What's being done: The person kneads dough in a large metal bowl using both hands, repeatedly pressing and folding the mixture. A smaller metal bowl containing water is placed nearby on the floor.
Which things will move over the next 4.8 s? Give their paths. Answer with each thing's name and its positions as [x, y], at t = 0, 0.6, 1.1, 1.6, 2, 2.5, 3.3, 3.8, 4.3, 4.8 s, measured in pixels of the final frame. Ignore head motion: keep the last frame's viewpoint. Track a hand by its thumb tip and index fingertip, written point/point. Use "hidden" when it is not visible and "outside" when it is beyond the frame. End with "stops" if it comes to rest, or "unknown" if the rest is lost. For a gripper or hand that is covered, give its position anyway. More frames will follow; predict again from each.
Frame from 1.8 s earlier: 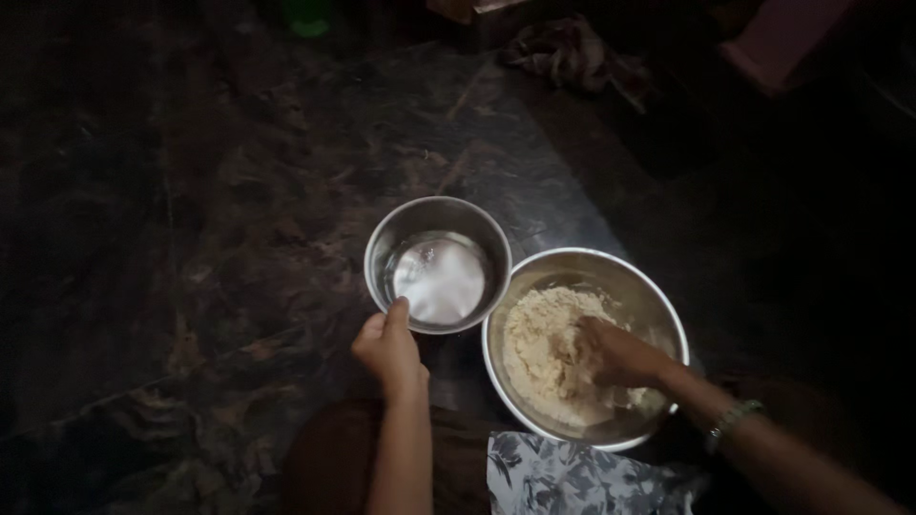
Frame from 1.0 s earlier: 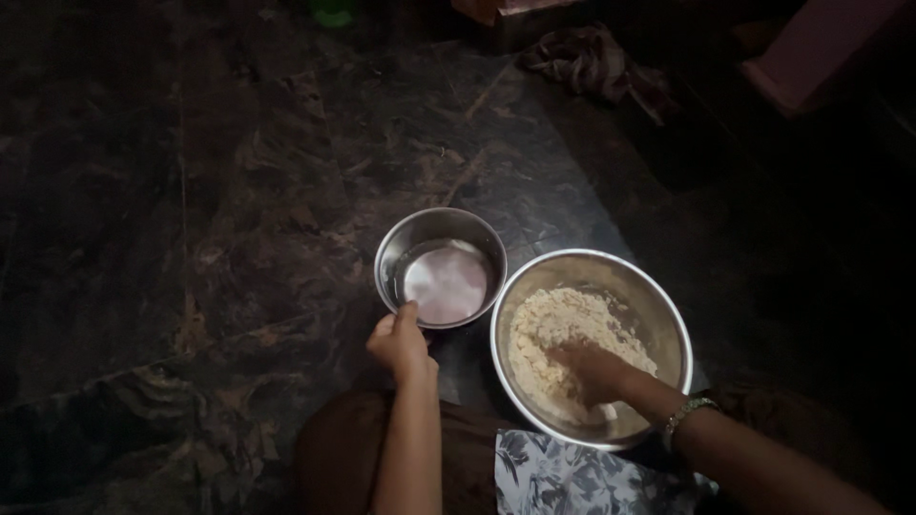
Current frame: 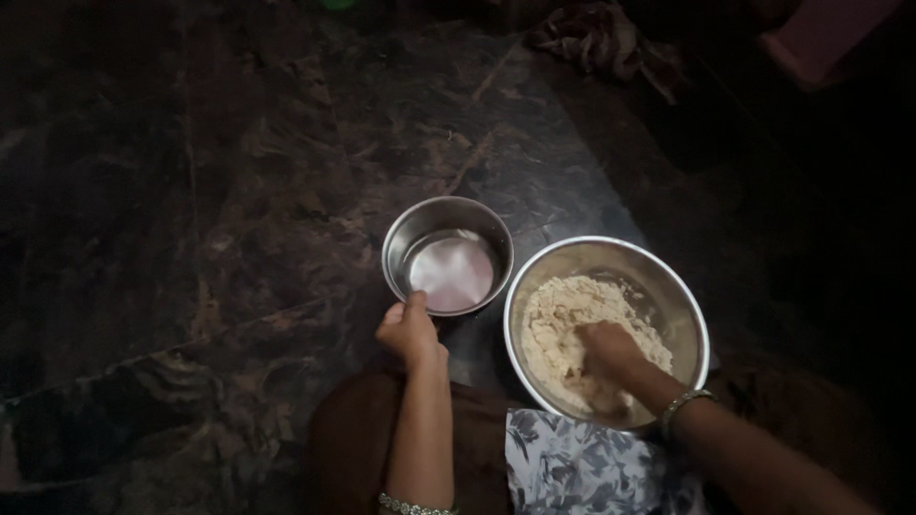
right hand: [584, 353]/[576, 340] [587, 357]/[566, 286] [605, 355]/[595, 317] [581, 372]/[555, 325] [593, 343]/[583, 318] [634, 376]/[626, 319] [630, 365]/[623, 328] [616, 350]/[622, 339] [598, 390]/[569, 343] [597, 370]/[605, 344]

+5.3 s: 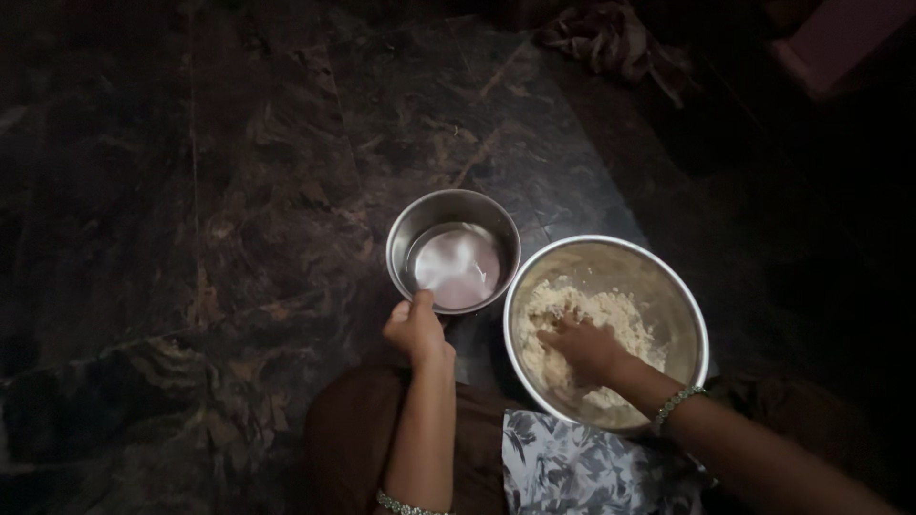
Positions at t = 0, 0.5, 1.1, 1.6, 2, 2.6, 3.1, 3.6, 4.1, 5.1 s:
small steel water bowl: [454, 252] [467, 245] [589, 231] [619, 244] [624, 249] [491, 232] [429, 251] [428, 264] [438, 267] [438, 264]
pale crumbly dough: [587, 343] [588, 342] [602, 360] [599, 376] [599, 380] [583, 349] stops
left hand: [426, 290]/[430, 294] [434, 281]/[440, 301] [532, 240]/[527, 283] [569, 249]/[559, 291] [568, 258]/[557, 302] [445, 255]/[452, 281] [409, 284]/[411, 280] [416, 295]/[415, 299] [423, 298]/[425, 301] [514, 313]/[514, 292]
right hand: [581, 378]/[540, 338] [581, 348]/[575, 320] [597, 360]/[582, 323] [573, 338]/[578, 307] [580, 351]/[577, 350] [594, 352]/[602, 344] [582, 391]/[581, 313] [576, 365]/[566, 319] [593, 355]/[595, 320] [552, 291]/[548, 296]

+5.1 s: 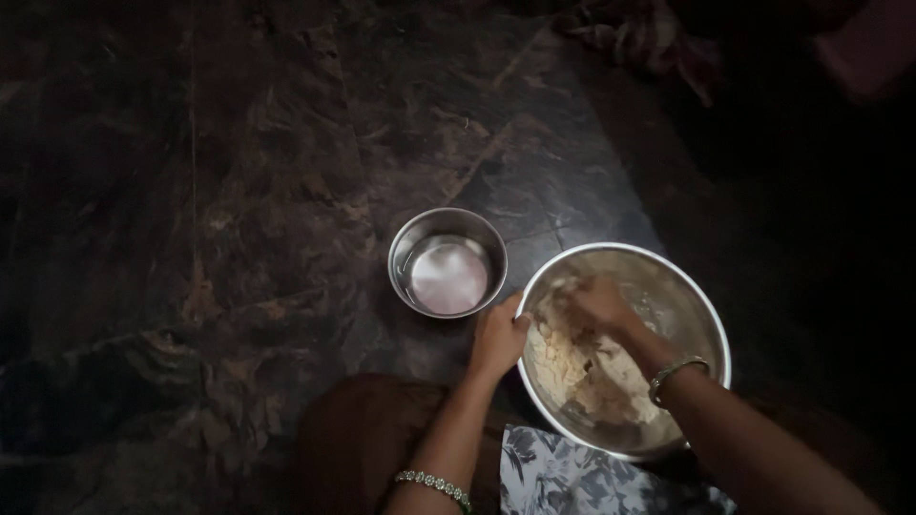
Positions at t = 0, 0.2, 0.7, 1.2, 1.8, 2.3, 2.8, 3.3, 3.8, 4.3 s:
pale crumbly dough: [593, 360] [604, 353] [598, 347] [600, 349] [603, 346] [603, 338] [598, 345] [595, 351] [598, 346] [600, 344]
right hand: [566, 291]/[562, 295] [542, 383]/[555, 370] [596, 354]/[593, 344] [608, 334]/[616, 336] [677, 329]/[645, 347] [624, 271]/[618, 282] [590, 406]/[575, 368] [597, 350]/[592, 331] [602, 323]/[607, 325] [604, 271]/[591, 289]

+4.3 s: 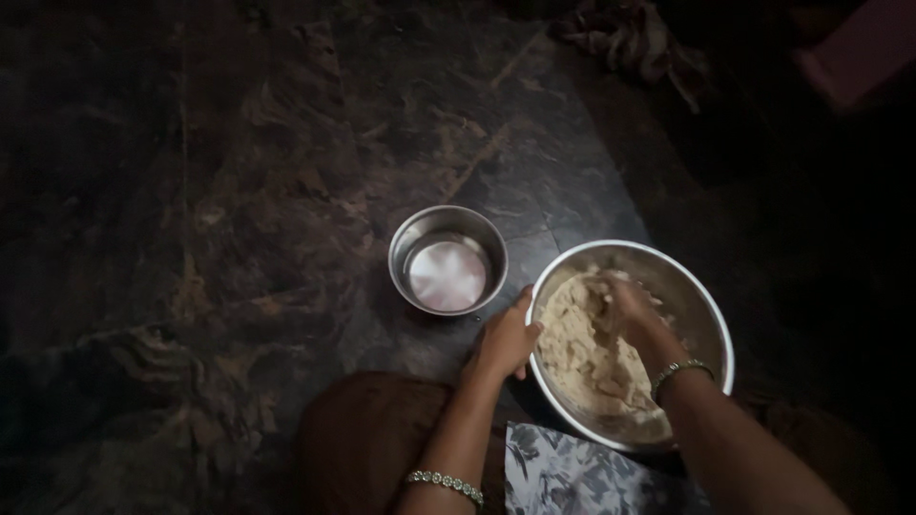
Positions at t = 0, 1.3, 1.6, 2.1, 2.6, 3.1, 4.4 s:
right hand: [599, 273]/[585, 290] [576, 303]/[574, 299] [631, 377]/[634, 369] [597, 363]/[585, 352] [594, 303]/[592, 300] [654, 398]/[641, 372] [603, 362]/[623, 325]

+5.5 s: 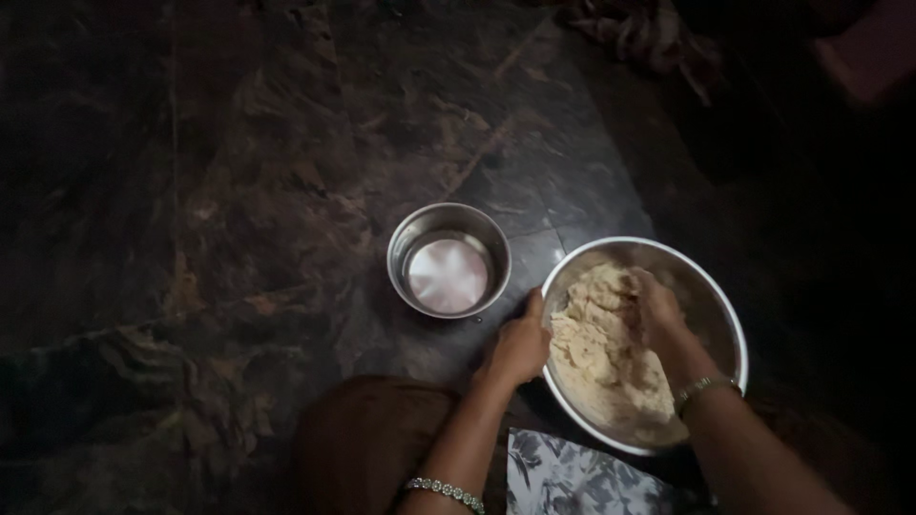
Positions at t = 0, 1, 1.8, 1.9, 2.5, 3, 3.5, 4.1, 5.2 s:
large steel mixing bowl: [643, 345] [646, 345] [644, 325] [644, 326] [652, 335] [657, 341] [650, 351] [659, 334] [658, 343]
pale crumbly dough: [605, 339] [615, 348] [632, 329] [635, 331] [632, 334] [620, 337] [620, 357] [623, 329] [630, 341]
left hand: [549, 325]/[537, 280] [545, 318]/[541, 287] [582, 367]/[565, 369] [561, 346]/[515, 329] [560, 315]/[542, 311] [568, 345]/[559, 276] [549, 332]/[552, 307] [562, 328]/[555, 296] [562, 328]/[555, 298]
right hand: [634, 273]/[627, 281] [600, 353]/[590, 329] [624, 337]/[615, 326] [651, 332]/[632, 327] [672, 345]/[687, 335] [655, 269]/[640, 281] [630, 413]/[638, 409] [623, 311]/[629, 314] [698, 361]/[686, 309]

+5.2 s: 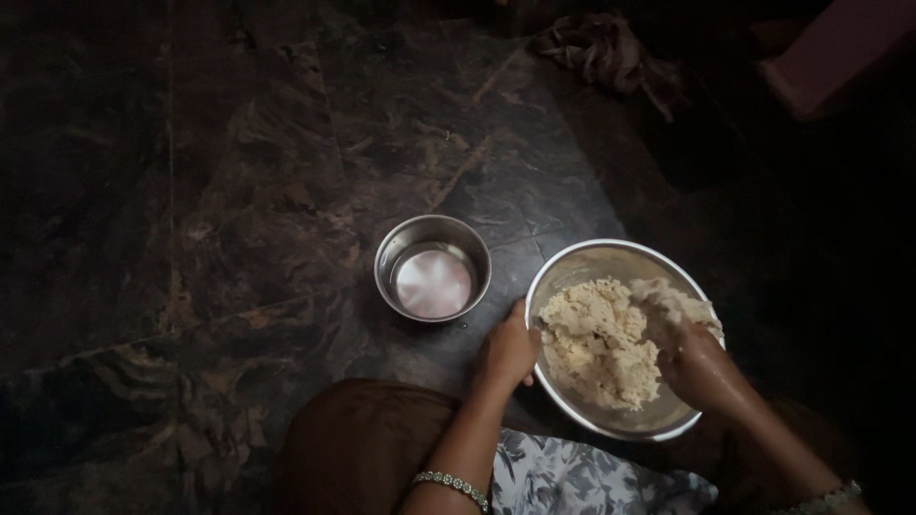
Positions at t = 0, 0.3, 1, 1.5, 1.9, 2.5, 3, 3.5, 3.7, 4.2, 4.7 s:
pale crumbly dough: [603, 340] [600, 342] [598, 356] [593, 347] [590, 339] [610, 337] [606, 344] [587, 352] [590, 366] [591, 348] [588, 338]
left hand: [536, 330]/[530, 303] [535, 327]/[528, 306] [529, 326]/[526, 291] [531, 328]/[524, 290] [530, 326]/[525, 291] [531, 323]/[525, 287] [530, 311]/[509, 288] [533, 310]/[530, 280] [530, 311]/[525, 283] stops
right hand: [664, 354]/[651, 307] [626, 332]/[630, 328] [587, 391]/[597, 378] [597, 330]/[600, 331] [585, 317]/[597, 322] [634, 333]/[629, 308] [675, 319]/[660, 334] [562, 320]/[563, 329] [577, 403]/[579, 392] [605, 333]/[601, 324] [605, 319]/[602, 319]

